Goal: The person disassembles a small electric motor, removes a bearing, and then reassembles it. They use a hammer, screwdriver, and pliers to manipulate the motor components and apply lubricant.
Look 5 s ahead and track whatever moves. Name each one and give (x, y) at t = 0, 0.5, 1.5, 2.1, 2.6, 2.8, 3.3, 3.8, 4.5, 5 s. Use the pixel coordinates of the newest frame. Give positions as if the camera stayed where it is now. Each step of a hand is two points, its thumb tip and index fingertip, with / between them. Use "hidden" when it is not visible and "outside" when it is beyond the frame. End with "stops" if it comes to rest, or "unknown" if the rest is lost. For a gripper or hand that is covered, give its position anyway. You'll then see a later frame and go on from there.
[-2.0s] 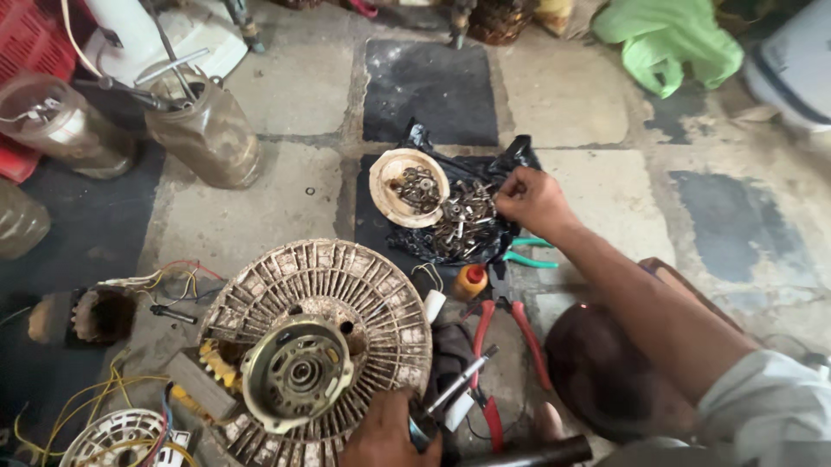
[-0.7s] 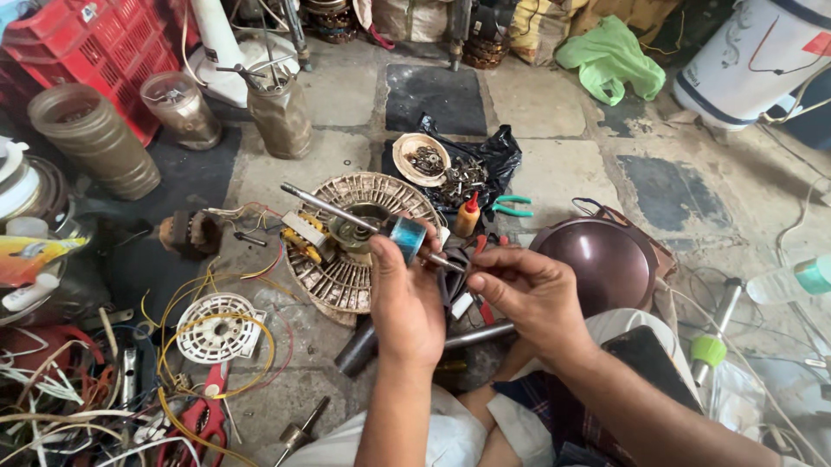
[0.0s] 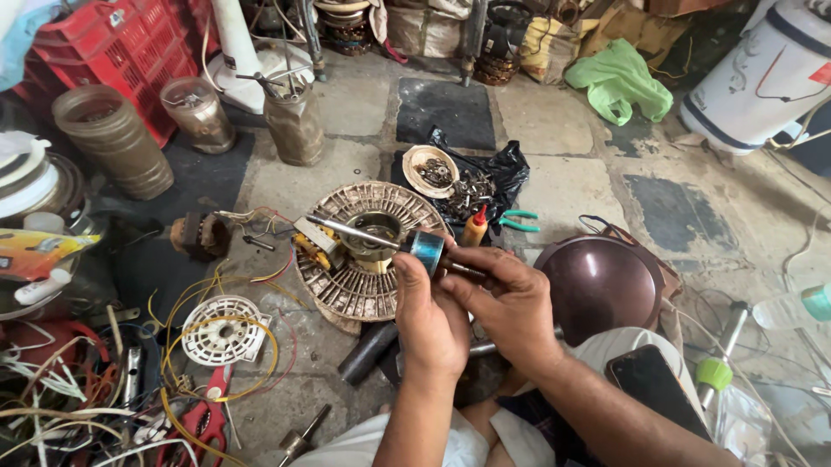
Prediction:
blue rotor with steel shaft: (426, 252) (487, 305) (447, 262) (371, 192) (364, 222) (370, 228) (374, 231) (336, 236) (336, 250) (328, 256)
round metal motor end housing: (373, 237) (373, 237) (373, 237) (379, 241) (383, 244) (388, 241) (395, 232) (417, 225) (419, 228) (423, 228)
left hand: (395, 263)/(432, 238) (522, 315)/(477, 289) (460, 291)/(419, 257) (396, 269)/(351, 249) (399, 275)/(358, 251) (399, 274)/(363, 246) (396, 263)/(371, 234) (422, 255)/(390, 231) (430, 254)/(396, 228) (435, 257)/(400, 230)
right hand: (449, 284)/(455, 252) (538, 272)/(515, 274) (465, 260)/(460, 244) (386, 207)/(386, 177) (395, 240)/(382, 207) (402, 241)/(401, 211) (416, 223)/(418, 204) (459, 149)/(461, 139) (444, 148)/(456, 133) (438, 148)/(434, 133)

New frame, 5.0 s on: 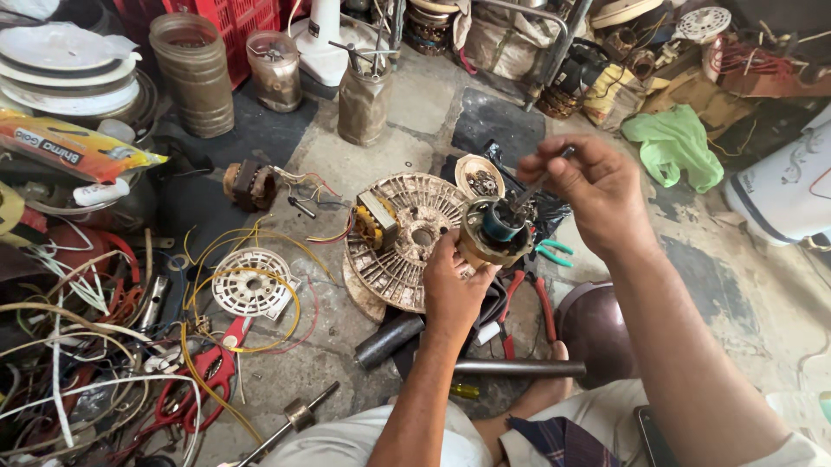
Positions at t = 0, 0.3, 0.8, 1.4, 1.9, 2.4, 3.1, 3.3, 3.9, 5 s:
blue rotor with steel shaft: (504, 221) (506, 221) (509, 219) (525, 221) (558, 212) (505, 315) (490, 319) (490, 321) (488, 331) (488, 331)
round metal motor end housing: (495, 235) (495, 235) (495, 234) (499, 233) (489, 235) (471, 232) (478, 243) (474, 233) (471, 246) (474, 253)
left hand: (498, 265)/(471, 231) (495, 265)/(469, 231) (496, 264)/(467, 231) (490, 261)/(470, 230) (481, 264)/(461, 233) (477, 268)/(448, 231) (476, 267)/(452, 229) (475, 261)/(446, 227) (484, 273)/(451, 234) (484, 274)/(457, 233)
right hand: (551, 161)/(545, 147) (544, 165)/(562, 159) (547, 162)/(556, 152) (517, 252)/(521, 196) (549, 237)/(560, 194) (498, 304)/(508, 318) (469, 323)/(486, 343) (477, 327)/(488, 339) (532, 293)/(535, 286) (473, 406)/(476, 408)

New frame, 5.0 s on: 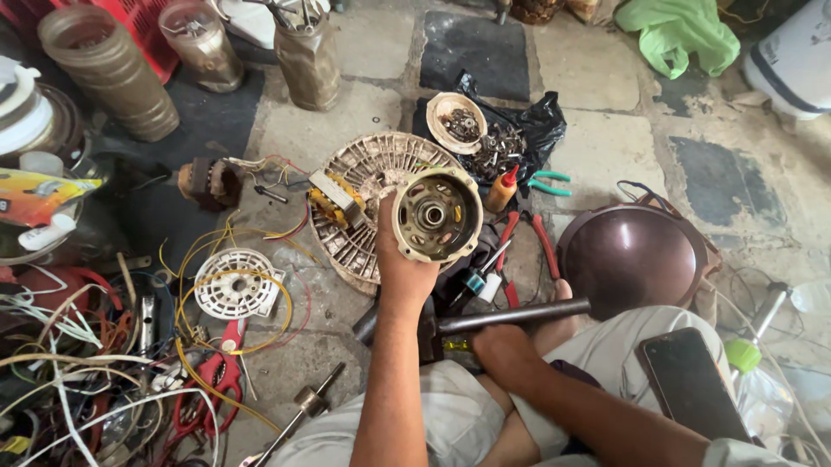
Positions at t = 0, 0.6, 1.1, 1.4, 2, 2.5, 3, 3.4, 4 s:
round metal motor end housing: (436, 215) (434, 210) (432, 210) (452, 216) (455, 221) (455, 221) (456, 219) (454, 216) (450, 223)
yellow-handled screwdriver: (456, 345) (456, 345) (497, 330) (605, 234) (475, 211) (471, 207) (469, 206) (558, 236) (477, 363)
left hand: (458, 231)/(418, 192) (448, 231)/(408, 190) (448, 229)/(411, 193) (467, 238)/(432, 200) (477, 241)/(445, 201) (476, 239)/(444, 197) (476, 240)/(447, 198) (469, 237)/(437, 196) (462, 227)/(426, 192)
right hand: (485, 353)/(488, 354) (485, 361)/(489, 353) (520, 340)/(517, 318) (624, 225)/(624, 200) (472, 213)/(468, 184) (464, 214)/(459, 203) (463, 207)/(462, 201) (554, 225)/(543, 238) (490, 369)/(482, 344)

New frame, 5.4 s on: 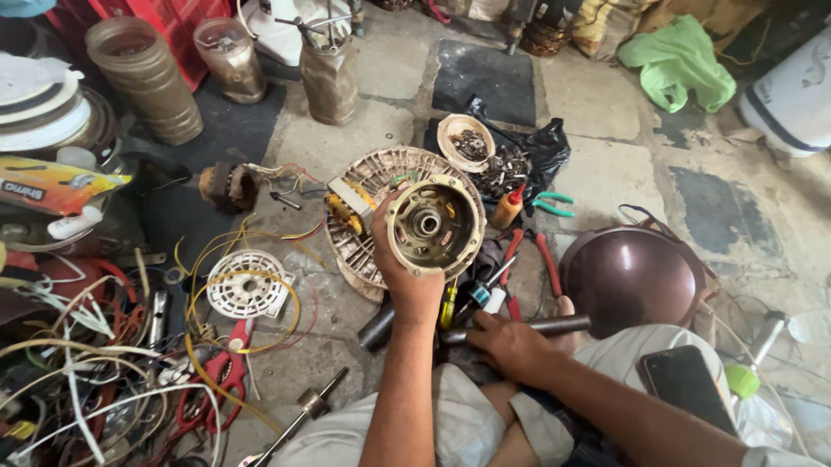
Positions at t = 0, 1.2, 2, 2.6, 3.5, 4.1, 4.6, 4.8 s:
round metal motor end housing: (434, 226) (436, 213) (444, 219) (440, 217) (439, 218) (438, 213) (444, 220) (454, 222)
yellow-handled screwdriver: (449, 304) (480, 316) (485, 199) (475, 205) (468, 373) (489, 373) stops
left hand: (447, 222)/(400, 194) (452, 221)/(405, 197) (462, 227)/(416, 197) (460, 226)/(426, 212) (464, 232)/(421, 203) (464, 234)/(416, 204) (464, 236)/(420, 201) (474, 234)/(425, 193)
right hand: (481, 355)/(468, 338) (482, 327)/(481, 306) (464, 213)/(480, 188) (451, 211)/(460, 197) (482, 370)/(482, 356) (500, 279)/(500, 258) (503, 226)/(530, 205) (498, 223)/(519, 212)

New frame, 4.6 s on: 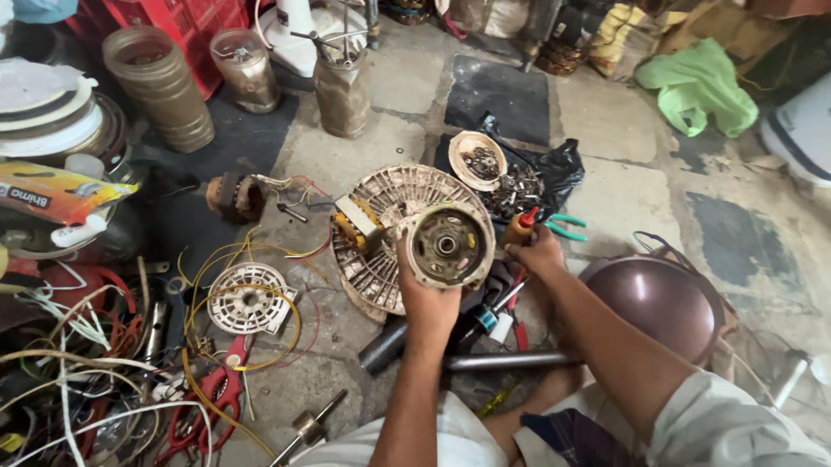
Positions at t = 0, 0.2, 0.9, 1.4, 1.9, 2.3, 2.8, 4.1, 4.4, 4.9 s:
round metal motor end housing: (449, 245) (460, 249) (457, 249) (460, 250) (459, 249) (418, 239) (426, 235) (247, 265) (325, 257) (495, 288)
oil bottle with red nozzle: (519, 230) (517, 230) (553, 296) (542, 305) (585, 272) (545, 225) (509, 228) (518, 236) stops
stator with yellow windings and wires: (357, 223) (357, 223) (357, 223) (357, 223) (357, 223) (357, 223) (357, 223) (394, 254) (399, 259) (393, 267)
left hand: (469, 262)/(425, 226) (480, 262)/(430, 220) (471, 253)/(424, 234) (464, 249)/(425, 237) (470, 253)/(424, 236) (454, 260)/(390, 226) (449, 250)/(396, 223) (298, 276)/(211, 260) (363, 283)/(296, 235) (514, 346)/(491, 284)
right hand: (509, 246)/(537, 226) (504, 243)/(525, 232) (546, 317)/(581, 266) (534, 321)/(568, 279) (578, 298)/(605, 253) (529, 239)/(552, 219) (502, 240)/(522, 214) (410, 274)/(380, 242) (422, 276)/(384, 221) (550, 284)/(505, 270)

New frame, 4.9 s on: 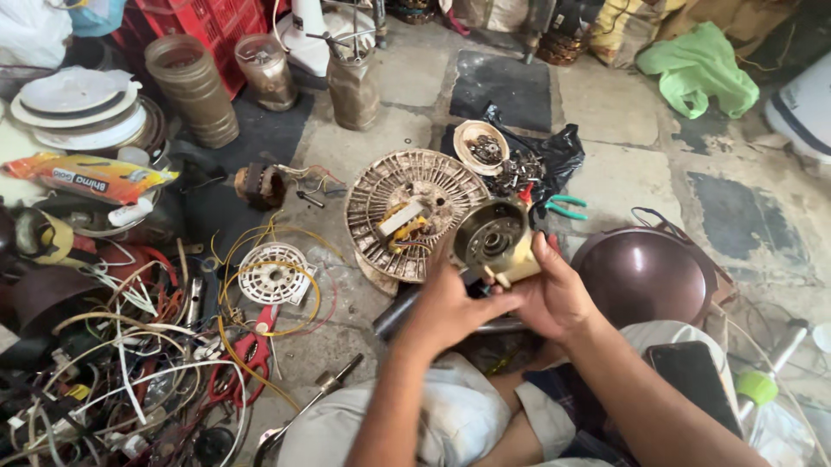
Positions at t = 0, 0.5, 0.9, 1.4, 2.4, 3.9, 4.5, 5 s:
round metal motor end housing: (495, 243) (497, 248) (488, 243) (458, 235) (454, 233) (451, 234) (448, 239) (452, 242)
left hand: (510, 289)/(489, 235) (418, 252)/(427, 244) (422, 240)/(440, 210) (430, 241)/(439, 222) (436, 237)/(445, 231) (426, 235)/(433, 218) (426, 238)/(432, 228) (380, 211)/(373, 206)
right hand: (544, 239)/(505, 231) (490, 271)/(508, 229) (480, 270)/(503, 217) (461, 262)/(472, 205) (453, 268)/(456, 203) (450, 267)/(460, 210) (446, 268)/(456, 213) (446, 261)/(471, 225)

